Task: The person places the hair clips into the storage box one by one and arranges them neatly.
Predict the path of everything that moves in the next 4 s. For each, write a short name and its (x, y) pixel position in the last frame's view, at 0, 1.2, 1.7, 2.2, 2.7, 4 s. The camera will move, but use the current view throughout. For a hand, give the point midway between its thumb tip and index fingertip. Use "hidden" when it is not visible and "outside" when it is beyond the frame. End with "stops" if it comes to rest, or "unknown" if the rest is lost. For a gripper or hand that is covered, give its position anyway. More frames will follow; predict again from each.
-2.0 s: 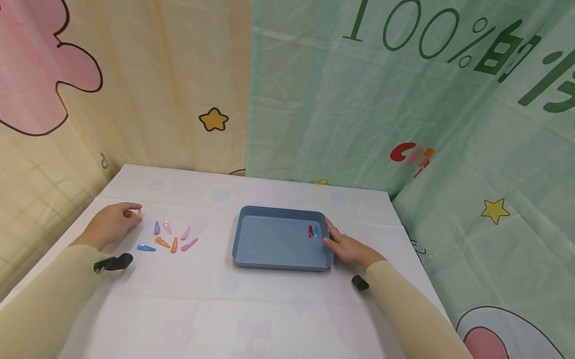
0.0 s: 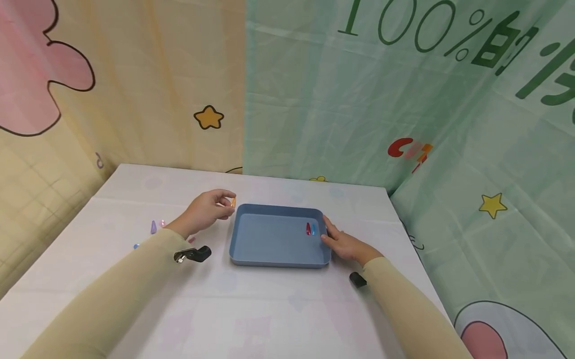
yellow-orange hair clip: (234, 202) (279, 215) (289, 216) (298, 221) (303, 224) (305, 227)
left hand: (231, 204) (278, 216) (288, 218) (297, 222) (302, 224) (304, 228)

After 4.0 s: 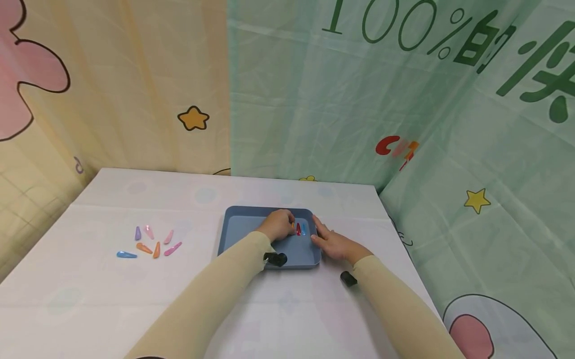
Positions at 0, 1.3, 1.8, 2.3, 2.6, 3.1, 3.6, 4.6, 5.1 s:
left hand: (293, 228) (293, 228) (293, 228) (293, 229) (293, 228) (294, 226) (292, 218) (247, 210) (219, 209)

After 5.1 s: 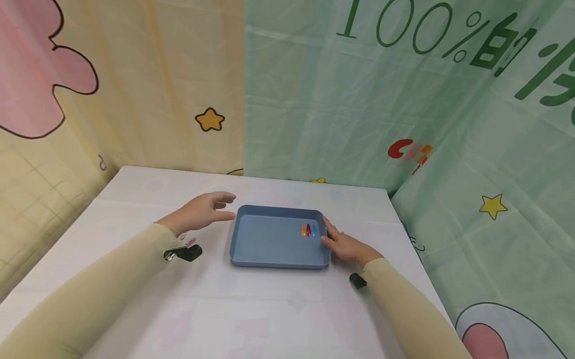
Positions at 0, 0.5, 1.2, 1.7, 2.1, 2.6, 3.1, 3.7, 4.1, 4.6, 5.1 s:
left hand: (232, 207) (208, 209) (170, 214) (157, 219) (154, 224) (155, 227) (154, 229) (154, 229) (153, 229) (153, 229) (158, 218)

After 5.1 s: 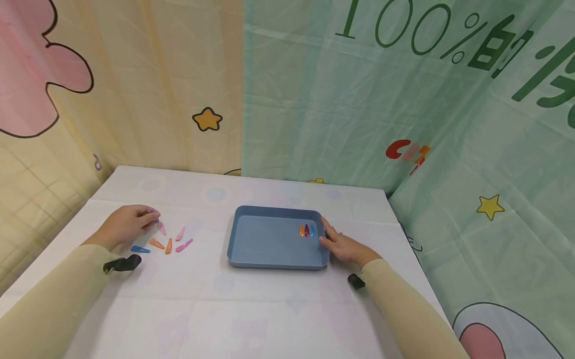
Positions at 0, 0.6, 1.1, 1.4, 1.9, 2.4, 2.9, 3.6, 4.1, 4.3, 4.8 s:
purple hair clip: (157, 219) (182, 207) (200, 202) (206, 203) (216, 196) (236, 196) (255, 198) (280, 211) (289, 215) (292, 219) (295, 224)
left hand: (155, 218) (181, 204) (196, 199) (206, 200) (217, 202) (235, 201) (253, 199) (280, 211) (289, 218) (290, 220) (295, 221)

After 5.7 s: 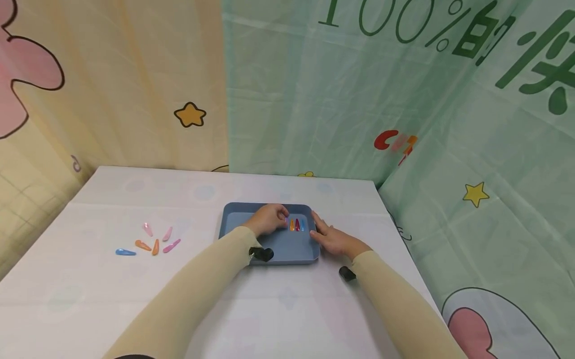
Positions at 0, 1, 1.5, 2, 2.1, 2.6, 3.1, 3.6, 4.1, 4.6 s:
left hand: (286, 223) (286, 226) (287, 225) (287, 226) (287, 226) (287, 225) (285, 224) (273, 213) (249, 207) (229, 205)

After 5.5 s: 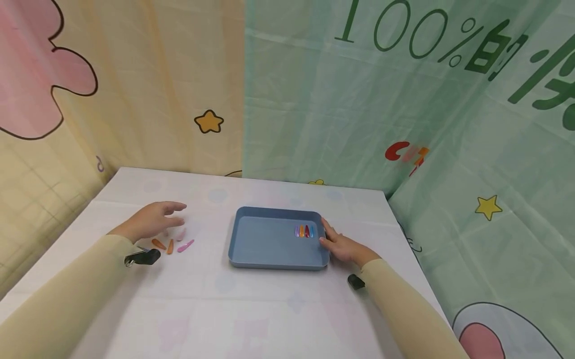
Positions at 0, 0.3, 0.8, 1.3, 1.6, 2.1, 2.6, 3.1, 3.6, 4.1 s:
left hand: (182, 215) (167, 222) (159, 228) stops

